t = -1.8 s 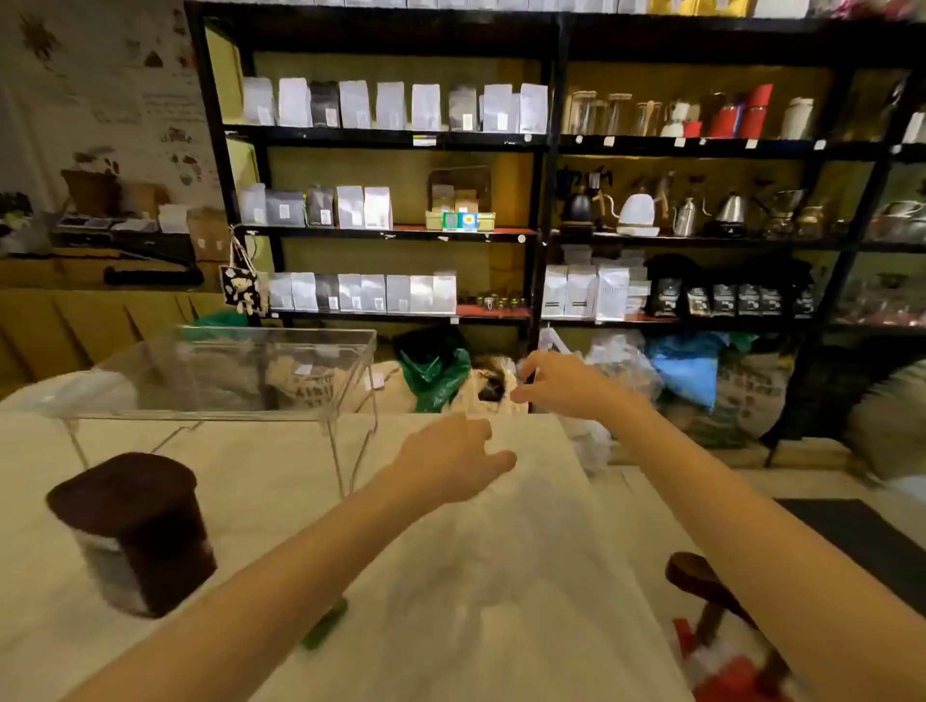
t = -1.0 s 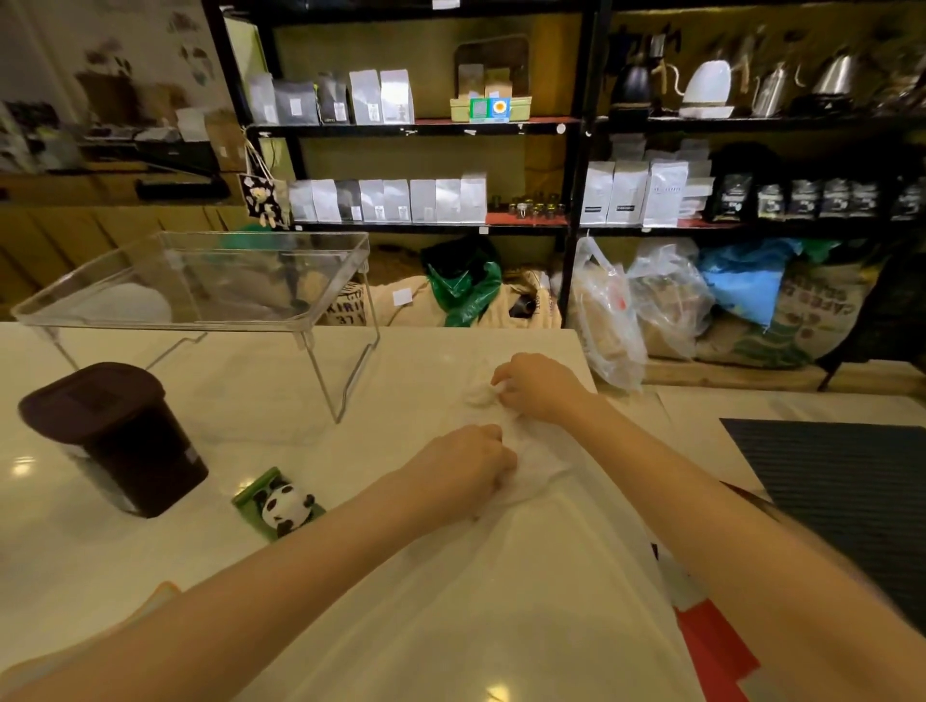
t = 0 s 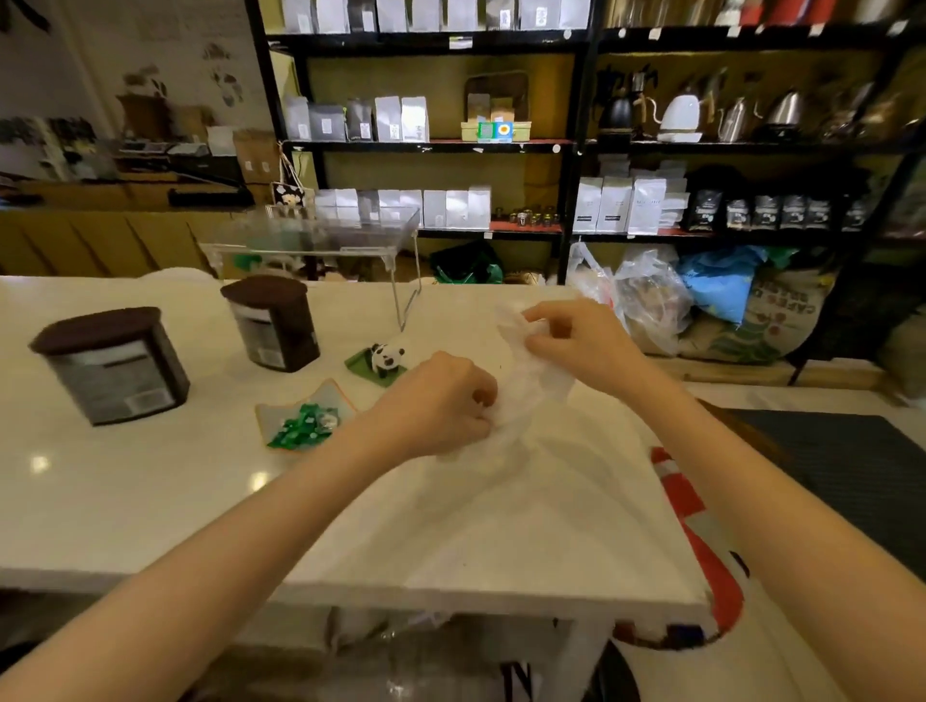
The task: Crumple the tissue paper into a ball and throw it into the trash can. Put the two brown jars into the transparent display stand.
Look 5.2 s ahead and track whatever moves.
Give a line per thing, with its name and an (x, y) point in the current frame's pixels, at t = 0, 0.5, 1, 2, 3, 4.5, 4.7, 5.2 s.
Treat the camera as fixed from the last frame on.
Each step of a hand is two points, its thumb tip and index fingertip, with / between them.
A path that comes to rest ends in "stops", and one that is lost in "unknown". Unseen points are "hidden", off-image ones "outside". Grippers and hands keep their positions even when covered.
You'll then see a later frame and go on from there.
white tissue paper: (522, 385) outside outside outside outside hidden hidden hidden
brown jar with label: (113, 366) (113, 366) (113, 366) (113, 366) (113, 366) (128, 362) (127, 317) (192, 167)
left hand: (487, 415)/(486, 409) outside outside outside (196, 621)/(223, 568) (102, 384)/(93, 346) (101, 333)/(88, 298) (174, 169)/(144, 146)
right hand: (525, 337)/(509, 319) (458, 681)/(433, 648) outside outside (259, 649)/(269, 619) (135, 368)/(157, 336) (131, 321)/(151, 291) (208, 171)/(217, 160)

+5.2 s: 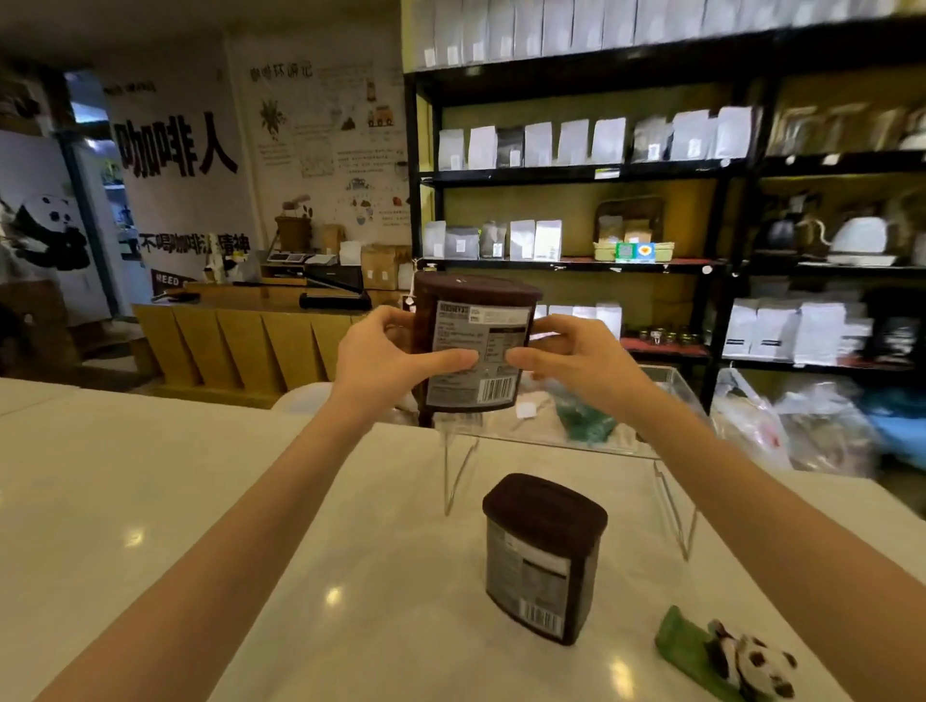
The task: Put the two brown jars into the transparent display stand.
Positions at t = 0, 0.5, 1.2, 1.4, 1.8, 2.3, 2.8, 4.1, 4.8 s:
brown jar with label: (473, 343) (488, 319) (492, 342) stops
brown jar with label: (541, 557) (541, 557) (541, 557) (541, 557) (541, 557) (541, 557) (541, 550) (567, 364) (547, 354)
left hand: (469, 353)/(426, 318) (508, 321)/(464, 309) (511, 355)/(470, 329) (510, 358)/(469, 330) (510, 361)/(467, 332) (490, 367)/(476, 356) (526, 595)/(492, 502) (566, 368)/(570, 334) (533, 346)/(538, 330)
right hand: (506, 355)/(510, 337) (524, 310)/(515, 314) (522, 338)/(518, 343) (521, 345)/(516, 344) (519, 342)/(512, 351) (565, 396)/(556, 383) (587, 597)/(588, 523) (566, 382)/(589, 330) (535, 361)/(567, 331)

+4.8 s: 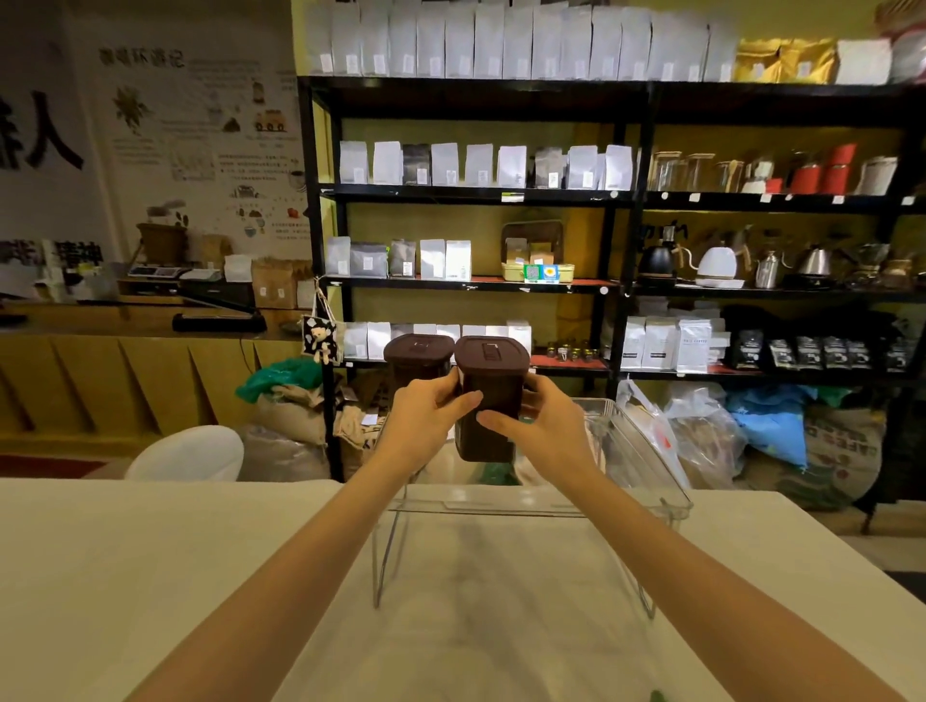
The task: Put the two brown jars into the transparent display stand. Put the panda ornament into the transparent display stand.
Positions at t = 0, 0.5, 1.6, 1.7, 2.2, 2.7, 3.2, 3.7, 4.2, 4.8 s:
panda ornament on green base: outside outside outside outside outside outside (715, 464) (624, 370) (595, 394) (597, 408)
left hand: (476, 392)/(478, 371) (474, 383)/(473, 368) (577, 479)/(553, 433) (631, 557)/(605, 489) outside/(684, 668) outside/(680, 682) (689, 482)/(667, 439) (603, 388)/(592, 371) (580, 412)/(565, 412) (588, 424)/(572, 420)
right hand: (479, 409)/(510, 370) (479, 402)/(511, 369) (680, 586)/(652, 532) (728, 665)/(693, 591) outside outside (751, 461)/(733, 424) (640, 364)/(638, 343) (606, 389)/(610, 372) (610, 401)/(614, 385)

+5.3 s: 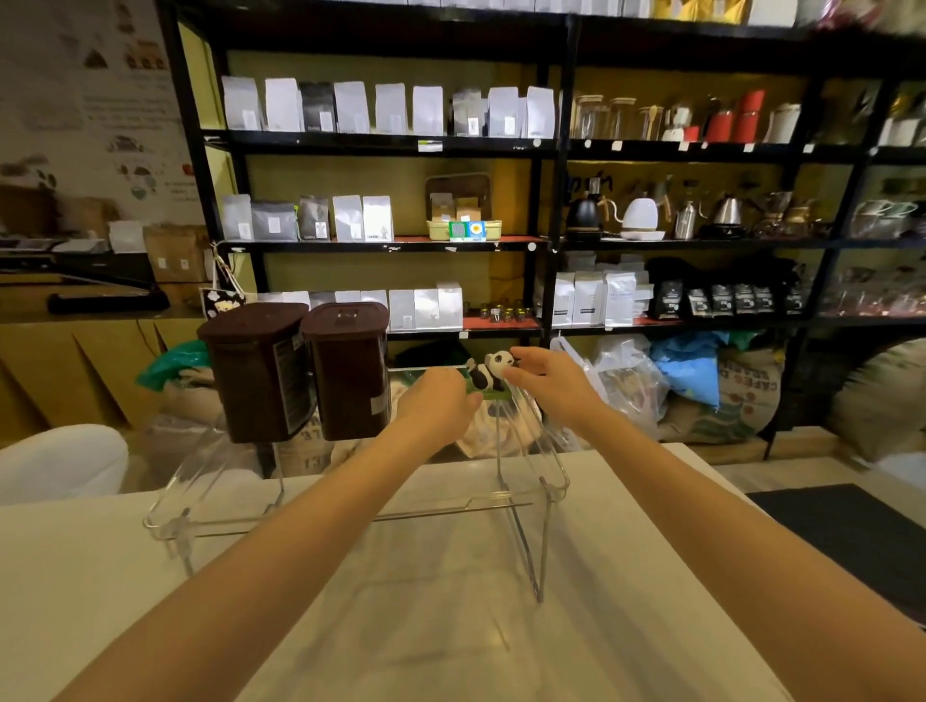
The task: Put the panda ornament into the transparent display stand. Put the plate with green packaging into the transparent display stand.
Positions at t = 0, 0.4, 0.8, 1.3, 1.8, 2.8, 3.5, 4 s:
orange-rimmed plate with green packets: outside outside outside outside outside (501, 400) (481, 400) (479, 398)
left hand: (477, 391)/(458, 403) (492, 411)/(473, 374) (594, 567)/(569, 471) unknown
right hand: (501, 367)/(509, 344) (542, 412)/(549, 366) (647, 665)/(627, 546) outside outside (570, 399)/(549, 400) (524, 399)/(514, 391) (517, 399)/(509, 401)

